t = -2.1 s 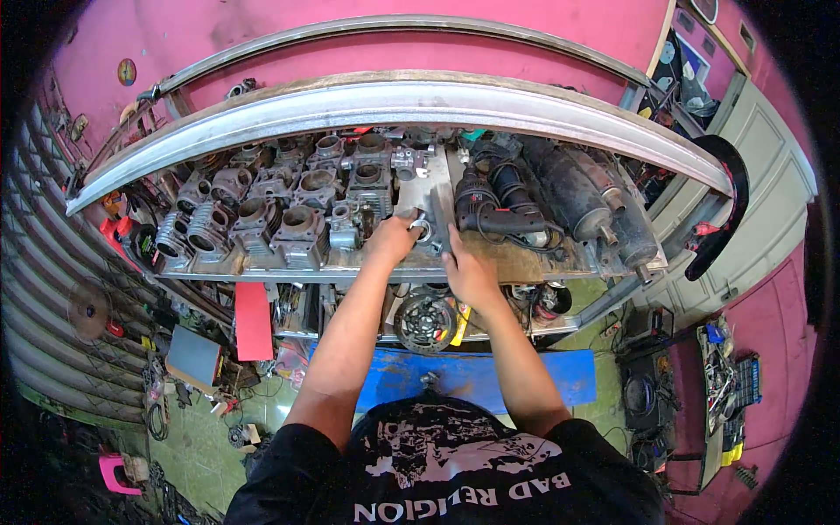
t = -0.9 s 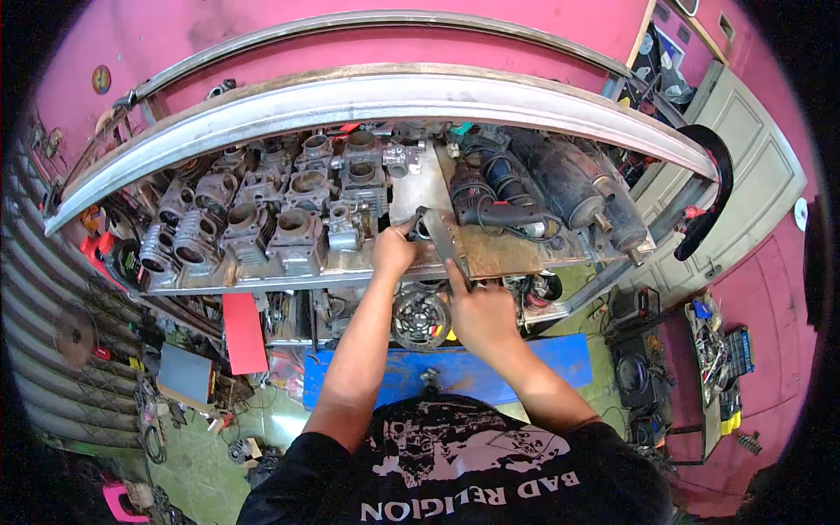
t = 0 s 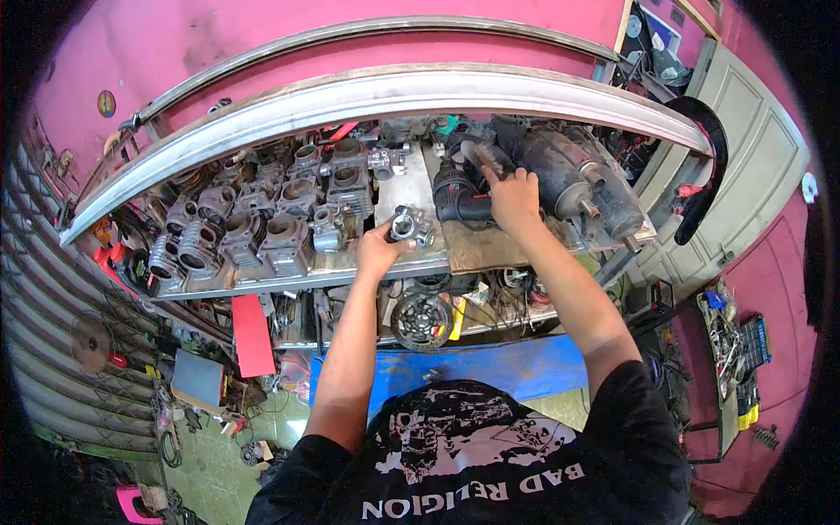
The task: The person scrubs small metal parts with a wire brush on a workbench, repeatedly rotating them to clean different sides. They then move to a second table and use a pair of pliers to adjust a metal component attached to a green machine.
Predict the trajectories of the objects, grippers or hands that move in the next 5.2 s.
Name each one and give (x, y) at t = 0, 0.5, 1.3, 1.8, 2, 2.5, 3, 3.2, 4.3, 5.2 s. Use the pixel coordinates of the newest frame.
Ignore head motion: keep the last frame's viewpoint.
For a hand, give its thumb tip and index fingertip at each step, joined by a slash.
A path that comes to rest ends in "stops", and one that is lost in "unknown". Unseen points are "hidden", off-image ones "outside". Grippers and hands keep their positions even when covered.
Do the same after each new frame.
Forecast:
wire brush: (483, 161) (478, 169) (486, 181) stops
metal throttle body: (411, 228) (406, 229) (404, 224) (389, 219) (391, 214) (393, 212) (390, 195) (389, 193) (392, 182) (388, 188)
left hand: (414, 244)/(400, 219) (411, 246)/(390, 223) (391, 219)/(390, 221) (387, 233)/(379, 222) (391, 232)/(380, 218) (390, 229)/(383, 207) (383, 211)/(376, 200) (383, 206)/(373, 199) (379, 191)/(375, 185) (415, 442)/(408, 442)
right hand: (500, 193)/(487, 166) (478, 202)/(472, 184) (411, 240)/(421, 220) (402, 241)/(401, 223) (407, 238)/(405, 220) (401, 226)/(400, 212) (407, 201)/(402, 203) (404, 199)/(402, 202) (405, 189)/(402, 190) (448, 442)/(448, 433)

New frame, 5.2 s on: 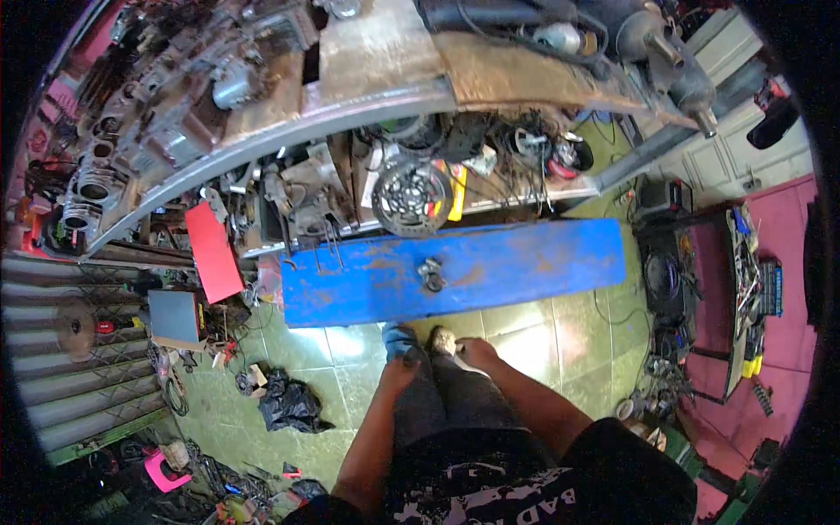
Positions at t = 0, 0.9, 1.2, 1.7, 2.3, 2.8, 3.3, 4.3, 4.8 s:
wire brush: outside outside outside outside outside outside outside (405, 34) (423, 20)
silver elbow intake pipe: (429, 268) (429, 268) (429, 268) (438, 265) (406, 368) (276, 175) (347, 42) (344, 37) (362, 36)
round flanged metal fitting: (433, 282) (433, 297) (419, 290) (419, 278) (419, 296) stops
left hand: (415, 355)/(407, 354) (435, 290)/(427, 292) (417, 295)/(398, 292) (438, 291)/(430, 258) (421, 374)/(415, 359) (340, 200)/(324, 162) (370, 61)/(346, 60) (366, 60)/(350, 47) (369, 78)/(359, 45)
right hand: (454, 354)/(454, 342) (431, 304)/(441, 284) (436, 300)/(443, 277) (435, 275)/(443, 259) (429, 359)/(416, 364) (502, 29)/(519, 1) (534, 1)/outside (436, 79)/(442, 43) (440, 72)/(451, 48)

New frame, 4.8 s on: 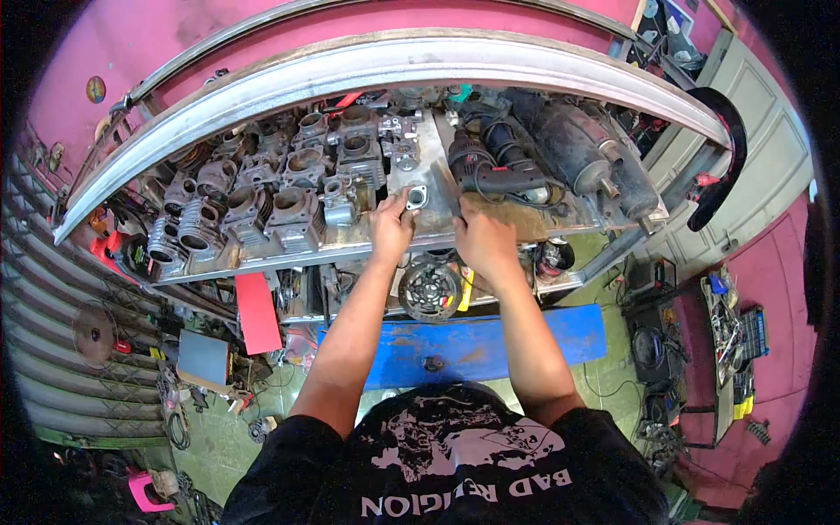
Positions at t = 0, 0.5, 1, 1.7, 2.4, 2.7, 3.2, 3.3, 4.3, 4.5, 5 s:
wire brush: (449, 188) (445, 169) (438, 177) (444, 228) (452, 229) (444, 200) (438, 209) (457, 232) (433, 187) (424, 175) (455, 205)
left hand: (410, 212)/(405, 188) (416, 209)/(410, 184) (414, 205)/(406, 188) (417, 196)/(401, 188) (404, 188)/(404, 188) (414, 187)/(408, 186) (410, 188)/(407, 186) (419, 197)/(412, 191) (436, 216)/(411, 189) stops
right hand: (457, 224)/(464, 204) (447, 211)/(458, 190) (434, 230)/(448, 201) (447, 280)/(457, 251) (454, 278)/(465, 244) (437, 258)/(451, 225) (439, 262)/(450, 230) (457, 282)/(468, 251) (452, 206)/(446, 184) (449, 205)/(444, 184) (474, 234)/(470, 207)

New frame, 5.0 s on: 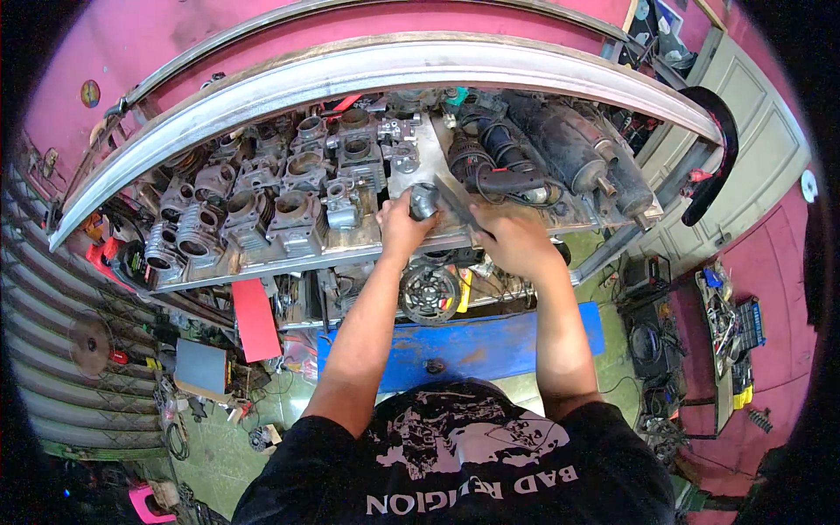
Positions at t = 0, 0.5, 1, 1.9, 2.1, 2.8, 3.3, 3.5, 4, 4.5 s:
wire brush: (458, 206) (488, 231) (448, 190) (434, 181) (447, 205) (421, 183) (455, 193) (476, 223) (458, 217) (451, 214)
silver elbow intake pipe: (423, 201) (421, 199) (421, 218) (424, 210) (420, 212) (414, 213) (421, 209) (412, 202) (410, 214) (406, 218)
left hand: (437, 217)/(415, 188) (411, 225)/(425, 188) (426, 230)/(420, 208) (430, 225)/(417, 208) (428, 223)/(412, 208) (426, 219)/(413, 208) (431, 218)/(413, 208) (424, 212)/(409, 209) (411, 216)/(415, 219) (407, 218)/(430, 219)
right hand: (480, 233)/(474, 207) (507, 269)/(506, 240) (471, 226)/(465, 199) (455, 223)/(452, 195) (466, 242)/(462, 213) (431, 235)/(438, 202) (459, 239)/(467, 207) (485, 265)/(491, 234) (465, 269)/(474, 230) (459, 279)/(467, 239)

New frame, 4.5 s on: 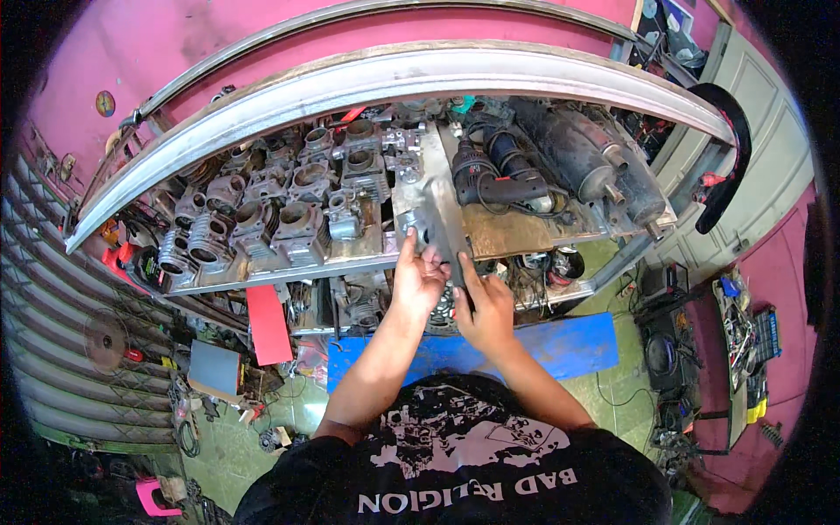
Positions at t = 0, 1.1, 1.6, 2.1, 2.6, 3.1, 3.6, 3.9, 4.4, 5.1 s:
wire brush: (448, 226) (513, 150) (513, 168) stops
silver elbow intake pipe: (415, 228) (409, 212) (408, 204) (397, 198) (395, 204) stops
round flanged metal fitting: (442, 376) (442, 376) (442, 376) (442, 376) (442, 376) (442, 376) (442, 376) (442, 376) (442, 376) (380, 344)
left hand: (408, 229)/(431, 230) (416, 224)/(402, 220) (401, 219)/(395, 209) (399, 216)/(384, 198) (401, 220)/(382, 199) (402, 229)/(384, 205) (404, 389)/(402, 380) (418, 407)/(413, 402) (441, 379)/(433, 381) (369, 347)/(377, 332)
right hand: (456, 292)/(463, 252) (518, 182)/(513, 163) (423, 220)/(408, 197) (407, 210)/(396, 195) (407, 210)/(394, 196) (416, 216)/(407, 195) (491, 412)/(490, 401) (463, 419)/(470, 404) (444, 384)/(446, 378) (512, 203)/(523, 182)

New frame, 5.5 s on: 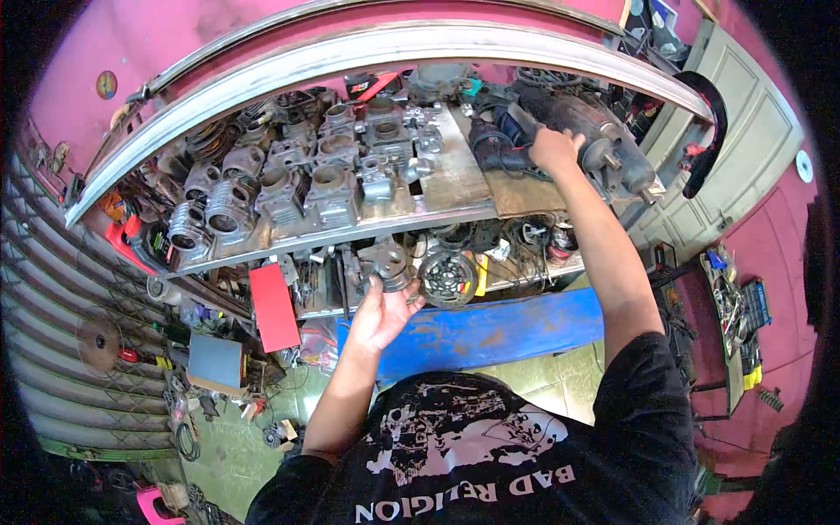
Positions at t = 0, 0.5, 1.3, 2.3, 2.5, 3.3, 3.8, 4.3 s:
wire brush: (528, 126) (443, 193) (480, 192) (497, 207) (501, 171) (476, 180) (475, 158) (489, 192)
round flanged metal fitting: (391, 269) (424, 231) (464, 219) (470, 228) (451, 182) (445, 186) (457, 185) (454, 190)
left hand: (370, 273)/(401, 259) (394, 227)/(424, 220) (438, 212)/(459, 201) (469, 237)/(453, 207) (459, 193)/(436, 174) (454, 191)/(440, 177) (458, 195)/(439, 177) (456, 192)/(427, 175)
right hand: (539, 147)/(543, 139) (472, 250)/(475, 214) (513, 247)/(516, 213) (514, 250)/(517, 226) (516, 226)/(520, 196) (489, 219)/(490, 193) (497, 190)/(491, 173) (496, 228)/(500, 201)

